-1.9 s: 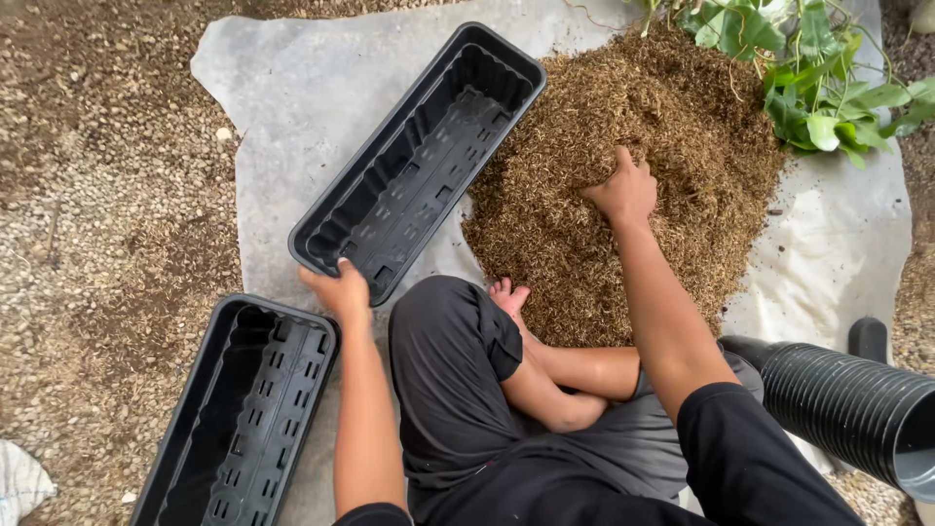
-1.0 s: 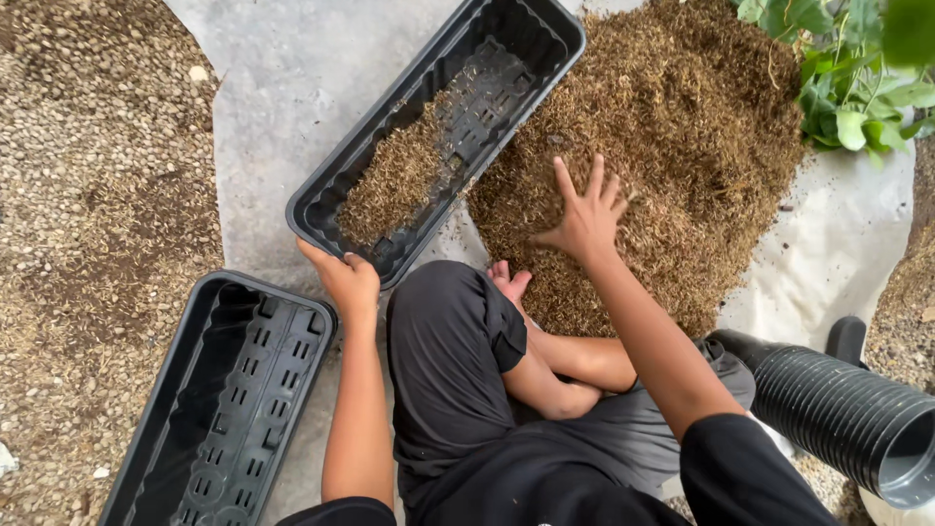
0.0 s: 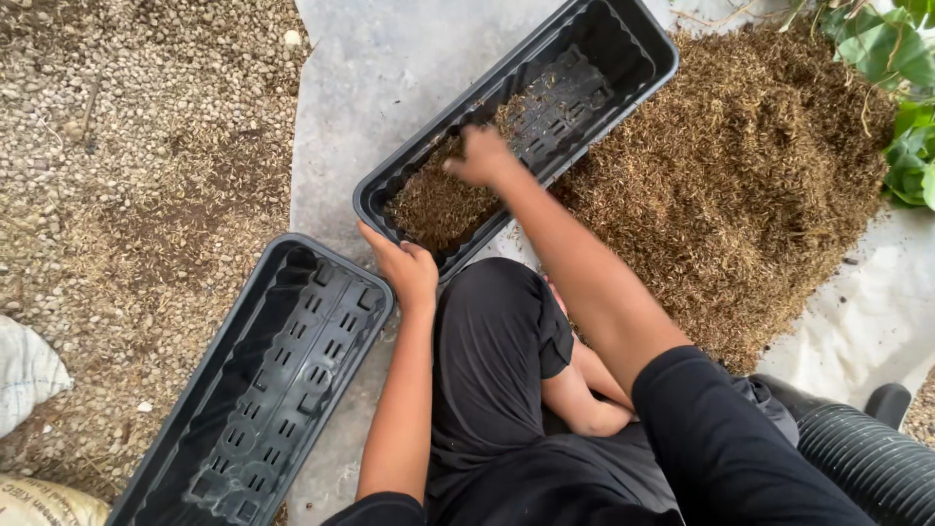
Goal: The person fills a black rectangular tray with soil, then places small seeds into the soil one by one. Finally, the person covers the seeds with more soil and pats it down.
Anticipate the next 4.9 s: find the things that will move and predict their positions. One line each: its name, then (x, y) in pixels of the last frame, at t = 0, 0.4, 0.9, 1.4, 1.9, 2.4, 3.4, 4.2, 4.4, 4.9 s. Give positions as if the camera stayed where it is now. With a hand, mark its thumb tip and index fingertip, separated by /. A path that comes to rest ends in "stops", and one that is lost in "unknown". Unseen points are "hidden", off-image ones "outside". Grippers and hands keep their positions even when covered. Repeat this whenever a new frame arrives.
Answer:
left hand: (400, 245)/(355, 220) (399, 247)/(355, 223) (457, 209)/(436, 177) (559, 188)/(566, 158) (558, 197)/(561, 157) (569, 184)/(565, 169) (561, 189)/(568, 160) (550, 201)/(559, 168) (529, 222)/(541, 191) (447, 238)/(436, 215)
right hand: (441, 168)/(462, 139) (473, 205)/(478, 184) (633, 278)/(732, 233) (655, 222)/(673, 193) (610, 89)/(649, 43) (587, 205)/(636, 140) (554, 106)/(568, 57) (528, 171)/(507, 162) (555, 120)/(552, 102) (469, 208)/(458, 164)

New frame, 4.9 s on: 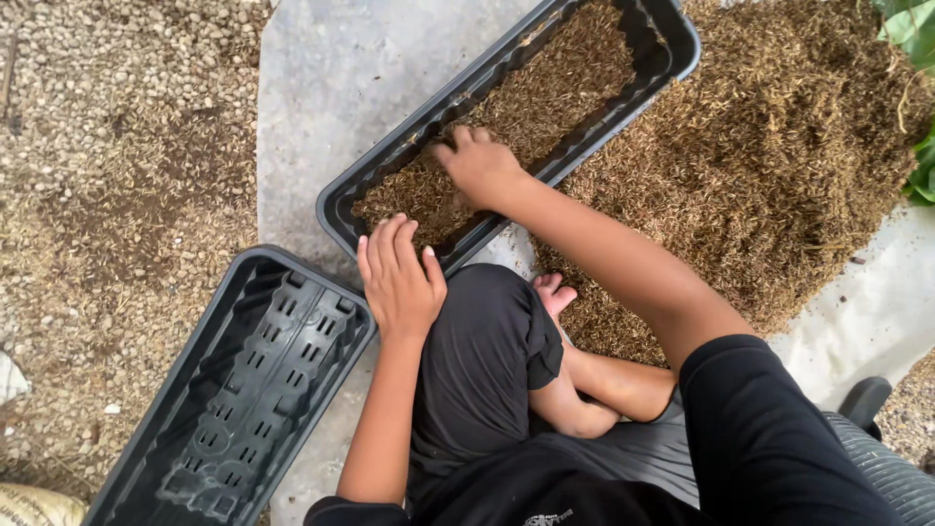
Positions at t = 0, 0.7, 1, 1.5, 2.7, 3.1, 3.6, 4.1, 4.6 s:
left hand: (426, 247)/(414, 222) (430, 259)/(412, 213) (430, 259)/(413, 212) (430, 259)/(415, 212) (424, 262)/(413, 210) (427, 262)/(415, 215) (427, 259)/(414, 216) (433, 255)/(427, 256) (429, 254)/(426, 256)
right hand: (455, 203)/(443, 152) (525, 114)/(529, 72) (581, 84)/(583, 8) (561, 82)/(573, 21) (517, 136)/(506, 124) (583, 223)/(647, 168) (577, 178)/(603, 132) (412, 227)/(385, 210) (521, 106)/(575, 49)

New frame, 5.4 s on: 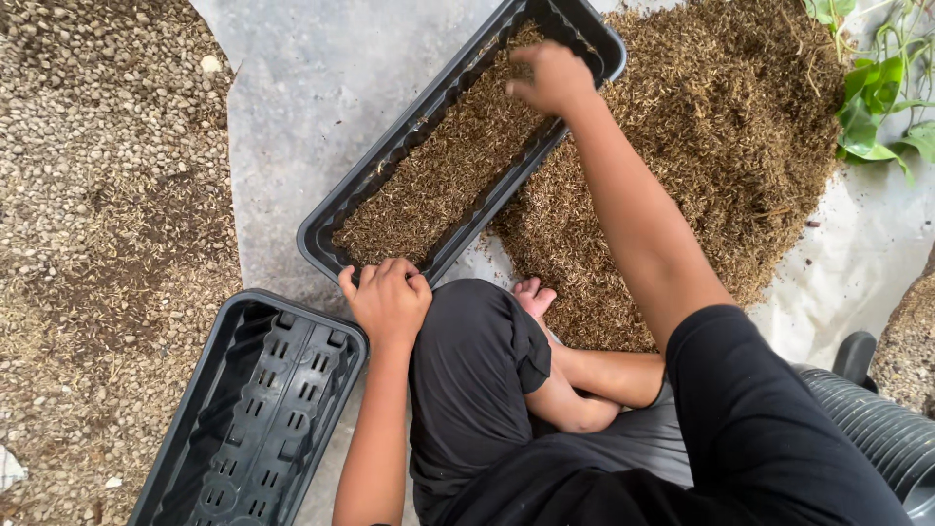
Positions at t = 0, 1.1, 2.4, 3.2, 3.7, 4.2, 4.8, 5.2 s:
right hand: (505, 89)/(508, 58) (441, 196)/(433, 144) (477, 127)/(480, 108) (334, 231)/(347, 228) (506, 71)/(515, 44) (517, 62)/(524, 36) (679, 150)/(685, 138) (689, 235)/(741, 218)

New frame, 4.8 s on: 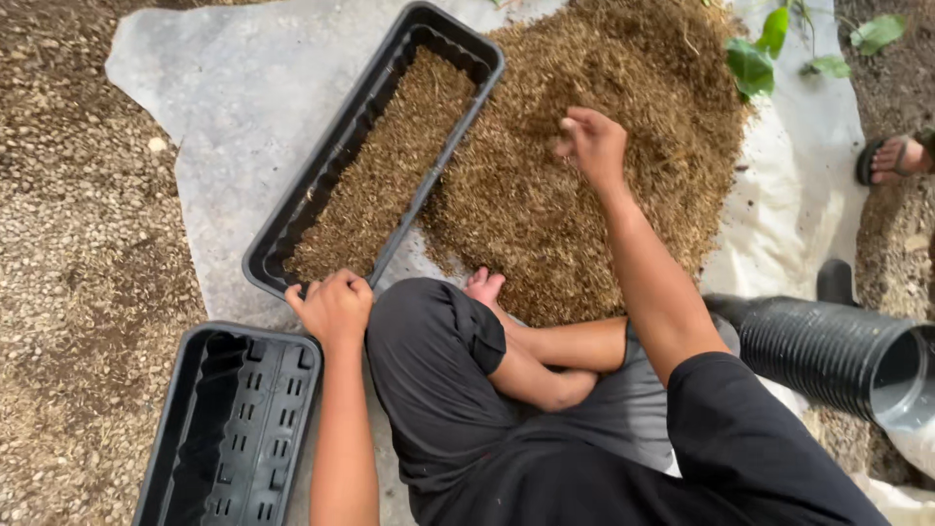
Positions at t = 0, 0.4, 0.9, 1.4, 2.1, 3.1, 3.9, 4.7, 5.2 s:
right hand: (565, 123)/(567, 112) (602, 196)/(642, 170) (554, 167)/(565, 144) (416, 82)/(409, 58) (341, 260)/(321, 243) (476, 81)/(485, 30) (924, 147)/(916, 151) (359, 252)/(357, 245) (397, 193)/(398, 168)

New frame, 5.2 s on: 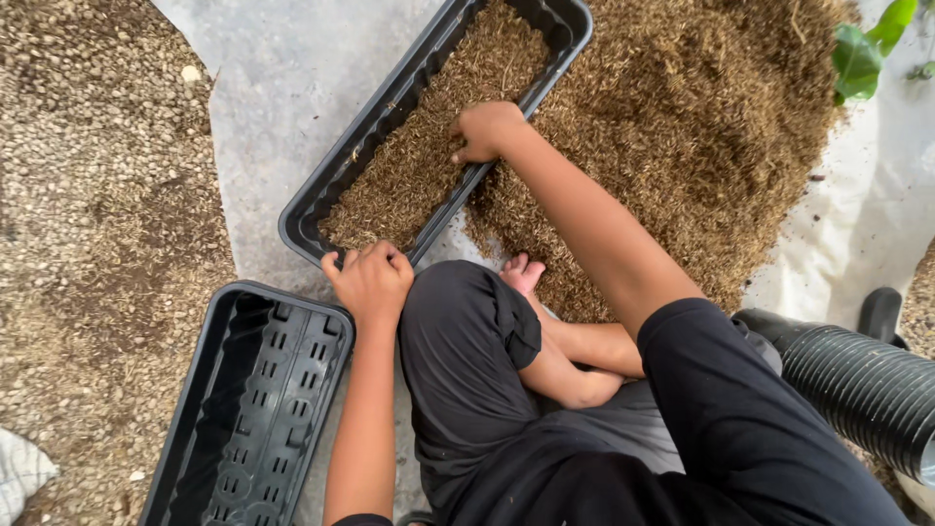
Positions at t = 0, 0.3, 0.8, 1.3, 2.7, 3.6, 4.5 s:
right hand: (450, 166)/(453, 136) (463, 107)/(458, 73) (489, 118)/(470, 85) (486, 126)/(464, 102) (441, 143)/(433, 138) (408, 130)/(397, 121) (524, 146)/(530, 129)

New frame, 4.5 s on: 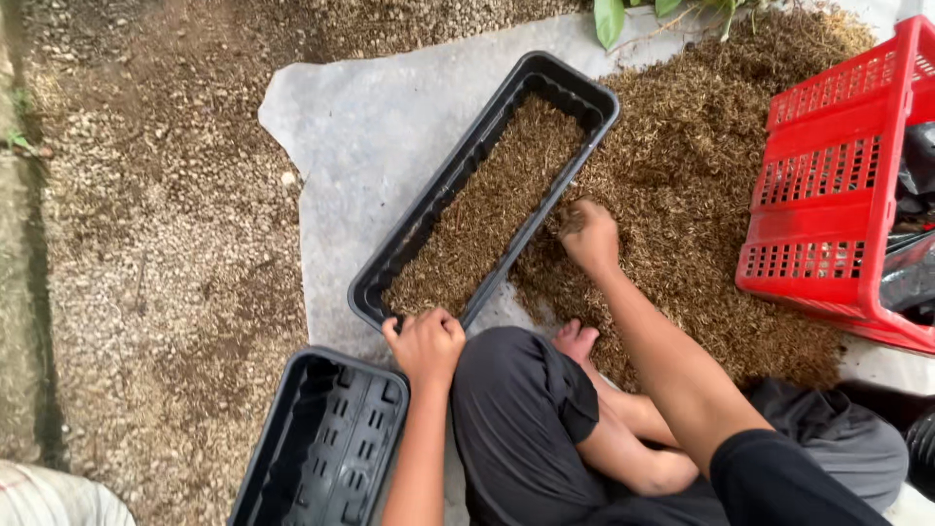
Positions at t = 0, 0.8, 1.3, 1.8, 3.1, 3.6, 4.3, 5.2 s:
right hand: (563, 224)/(568, 209) (389, 316)/(377, 307) (551, 103)/(543, 106) (584, 286)/(593, 246) (514, 185)/(526, 143) (413, 300)/(432, 307) (434, 280)/(412, 271) (467, 255)/(457, 261)

